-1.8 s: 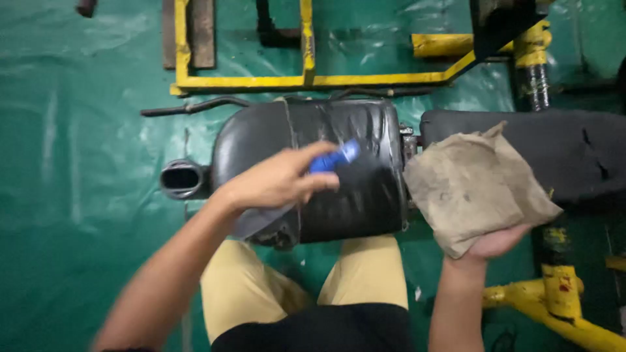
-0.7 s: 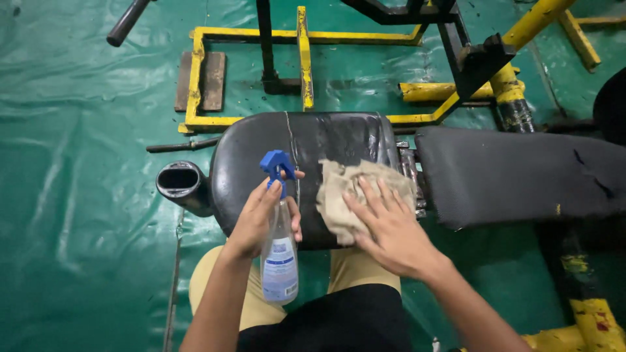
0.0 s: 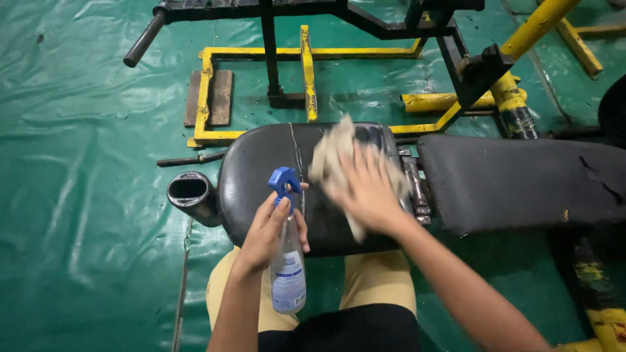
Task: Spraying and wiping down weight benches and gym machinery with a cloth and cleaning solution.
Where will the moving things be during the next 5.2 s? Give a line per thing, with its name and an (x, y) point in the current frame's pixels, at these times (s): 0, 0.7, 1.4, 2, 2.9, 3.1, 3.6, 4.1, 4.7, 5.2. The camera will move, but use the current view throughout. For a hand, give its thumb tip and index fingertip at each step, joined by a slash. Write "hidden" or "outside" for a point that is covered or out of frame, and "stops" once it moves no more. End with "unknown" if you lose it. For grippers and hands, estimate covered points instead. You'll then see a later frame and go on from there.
clear spray bottle with blue trigger: (288, 252) (290, 249) (367, 255) (416, 256) (408, 246) (408, 243) (426, 293) (421, 277) (406, 265) (407, 255)
beige cleaning cloth: (354, 174) (353, 146) (338, 177) (349, 207) (363, 168) (369, 147) (379, 198) (381, 197) (344, 143) (331, 218)
left hand: (286, 200)/(305, 186) (292, 197)/(307, 182) (374, 227)/(367, 196) (379, 231)/(364, 192) (389, 177)/(374, 144) (395, 146)/(383, 119) (403, 203)/(394, 170) (403, 200)/(392, 167) (365, 129)/(336, 91) (339, 232)/(322, 194)
right hand: (330, 192)/(344, 151) (334, 145)/(351, 113) (359, 269)/(369, 208) (442, 220)/(417, 187) (442, 205)/(413, 186) (445, 204)/(416, 183) (462, 262)/(424, 231) (463, 241)/(421, 211) (447, 225)/(402, 200) (443, 205)/(397, 190)

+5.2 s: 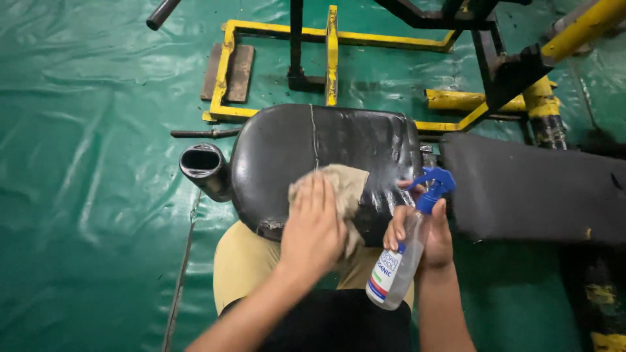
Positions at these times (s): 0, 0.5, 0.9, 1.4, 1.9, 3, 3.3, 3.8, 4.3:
clear spray bottle with blue trigger: (405, 249) (405, 242) (375, 230) (359, 180) (358, 178) (358, 178) (355, 177) (363, 175) (360, 172)
beige cleaning cloth: (331, 203) (323, 147) (289, 188) (284, 183) (289, 168) (285, 201) (296, 148) (294, 203) (282, 131)
left hand: (337, 218)/(324, 178) (336, 155)/(322, 117) (281, 172)/(272, 146) (307, 187)/(277, 146) (301, 175)/(283, 136) (303, 213)/(284, 172) (315, 135)/(301, 101) (314, 216)/(295, 175) (282, 101)/(277, 92)
right hand: (449, 201)/(403, 182) (443, 196)/(399, 177) (372, 184)/(344, 177) (376, 111)/(330, 119) (379, 110)/(335, 115) (384, 110)/(336, 114) (386, 110)/(335, 112) (396, 110)/(347, 111) (388, 104)/(338, 108)

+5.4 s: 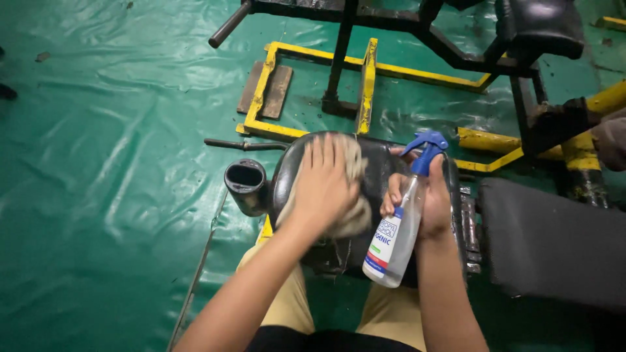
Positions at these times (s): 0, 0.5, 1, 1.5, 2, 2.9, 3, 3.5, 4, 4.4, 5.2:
clear spray bottle with blue trigger: (402, 220) (396, 236) (404, 230) (404, 228) (402, 224) (400, 230) (401, 231) (403, 228) (420, 249) (430, 263) (422, 289)
beige cleaning cloth: (333, 188) (305, 237) (339, 165) (329, 243) (330, 168) (305, 177) (299, 190) (321, 195) (323, 258) (348, 194) (341, 242)
left hand: (355, 182)/(337, 139) (333, 228)/(315, 188) (358, 151)/(343, 130) (348, 228)/(343, 192) (352, 161)/(331, 122) (310, 154)/(300, 132) (308, 191)/(293, 158) (350, 175)/(343, 142) (353, 273)/(354, 226) (375, 173)/(369, 144) (359, 250)/(363, 215)
right hand: (445, 159)/(395, 151) (408, 168)/(364, 173) (436, 162)/(385, 160) (441, 165)/(389, 159) (442, 159)/(391, 155) (437, 162)/(387, 159) (438, 165)/(388, 162) (451, 168)/(399, 157) (477, 192)/(426, 175) (489, 210)/(437, 192) (464, 230)/(411, 218)

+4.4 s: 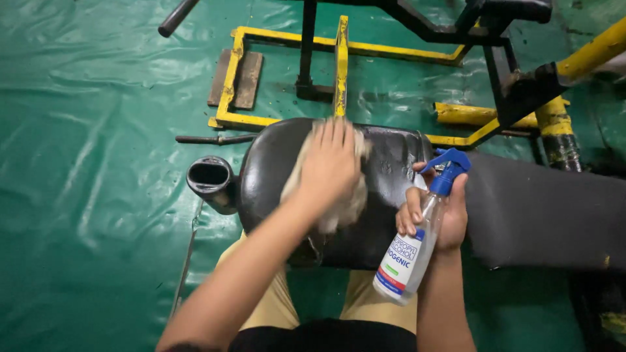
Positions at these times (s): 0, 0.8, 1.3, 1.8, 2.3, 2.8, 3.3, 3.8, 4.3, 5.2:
clear spray bottle with blue trigger: (416, 238) (410, 263) (429, 266) (399, 267) (292, 307) (287, 274) (289, 272) (295, 280) (295, 275) (290, 293)
beige cleaning cloth: (331, 178) (326, 227) (347, 147) (351, 212) (355, 186) (362, 232) (322, 155) (417, 207) (404, 157) (347, 226)
left hand: (355, 153)/(345, 124) (345, 233)/(345, 198) (378, 130)/(363, 103) (424, 280)/(392, 195) (306, 292)/(285, 237) (289, 241)/(295, 207) (291, 243)/(291, 211) (292, 247)/(297, 217) (300, 239)/(306, 213) (282, 260)/(301, 237)
right hand: (469, 179)/(417, 166) (446, 201)/(394, 195) (477, 207)/(423, 195) (432, 228)/(399, 191) (320, 184)/(343, 141) (341, 266)/(353, 214) (296, 148)/(312, 119) (403, 206)/(418, 175) (389, 139)/(402, 114) (312, 273)/(314, 228)

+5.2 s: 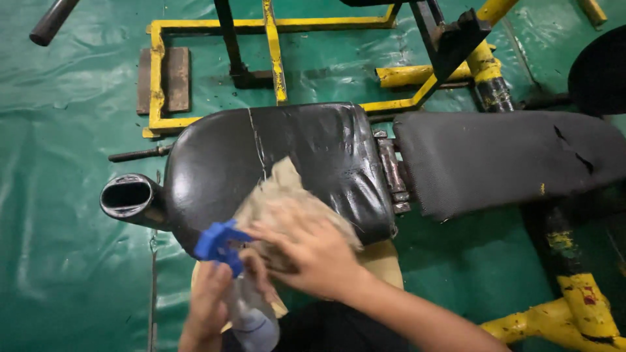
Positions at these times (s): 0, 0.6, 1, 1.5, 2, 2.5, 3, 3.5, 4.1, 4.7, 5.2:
clear spray bottle with blue trigger: (243, 298) (266, 295) (261, 290) (249, 276) (245, 291) (245, 280) (246, 281) (235, 283) (234, 286) (235, 294) (240, 288)
beige cleaning cloth: (291, 215) (340, 134) (352, 222) (315, 132) (327, 209) (297, 150) (301, 164) (295, 194) (285, 139) (292, 148) (356, 166)
left hand: (224, 267)/(248, 237) (242, 261)/(292, 241) (242, 254)/(282, 225) (225, 240)/(281, 225) (231, 256)/(285, 242) (232, 248)/(285, 234) (240, 252)/(289, 246) (228, 257)/(279, 241) (226, 259)/(280, 247) (232, 263)/(283, 250) (221, 257)/(274, 243)
right hand: (266, 271)/(256, 225) (321, 109)/(330, 105) (328, 264)/(342, 202) (286, 107)/(303, 112) (296, 228)/(303, 180) (267, 160)/(274, 118) (272, 165)/(270, 138) (277, 229)/(272, 179) (247, 128)/(247, 103) (266, 137)/(271, 124) (338, 155)/(348, 131)

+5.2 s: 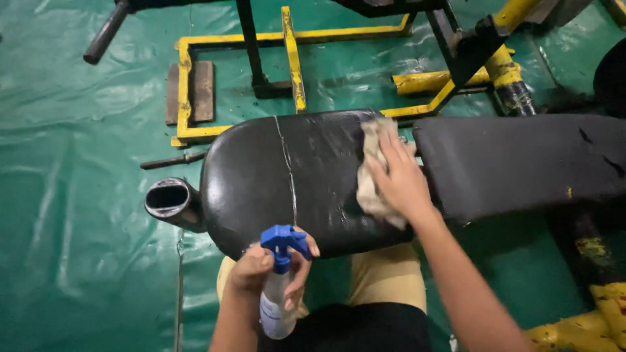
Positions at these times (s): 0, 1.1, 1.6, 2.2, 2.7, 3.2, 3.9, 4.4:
clear spray bottle with blue trigger: (280, 288) (274, 303) (264, 305) (327, 278) (320, 276) (322, 279) (310, 282) (304, 287)
beige cleaning cloth: (383, 173) (356, 220) (349, 214) (384, 159) (393, 193) (380, 196) (371, 208) (355, 148)
left hand: (264, 258)/(309, 246) (265, 290)/(313, 282) (247, 289)/(299, 277) (336, 251)/(368, 249) (323, 250)/(356, 246) (332, 261)/(363, 256) (324, 259)/(355, 252) (319, 259)/(351, 255)
right hand: (366, 163)/(375, 139) (335, 266)/(323, 230) (316, 238)/(316, 207) (366, 142)/(376, 117) (384, 194)/(393, 163) (361, 190)/(361, 158) (347, 228)/(347, 193) (325, 126)/(336, 101)

